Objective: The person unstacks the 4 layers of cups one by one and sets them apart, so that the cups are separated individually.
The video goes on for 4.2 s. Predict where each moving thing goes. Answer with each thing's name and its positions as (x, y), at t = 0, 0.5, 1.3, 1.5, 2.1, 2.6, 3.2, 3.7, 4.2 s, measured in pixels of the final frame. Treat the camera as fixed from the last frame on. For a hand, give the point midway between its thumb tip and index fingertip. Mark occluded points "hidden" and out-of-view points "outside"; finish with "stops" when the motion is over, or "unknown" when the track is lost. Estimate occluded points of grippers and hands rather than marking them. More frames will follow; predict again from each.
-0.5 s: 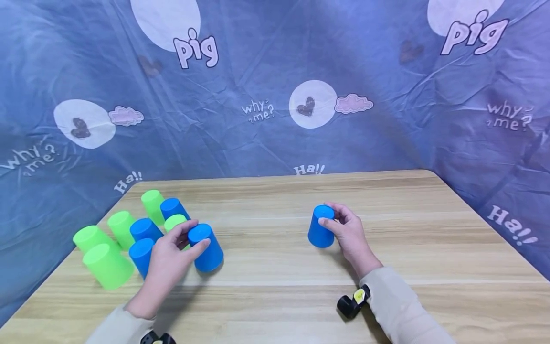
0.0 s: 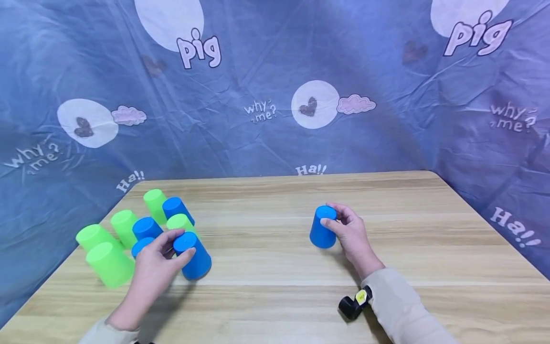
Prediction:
blue plastic cup: (323, 227) (324, 227) (321, 226) (314, 223) (286, 211) (266, 208) (246, 209) (224, 215) (211, 219)
right hand: (332, 212) (332, 212) (327, 211) (321, 208) (292, 195) (269, 192) (246, 194) (225, 202) (209, 205)

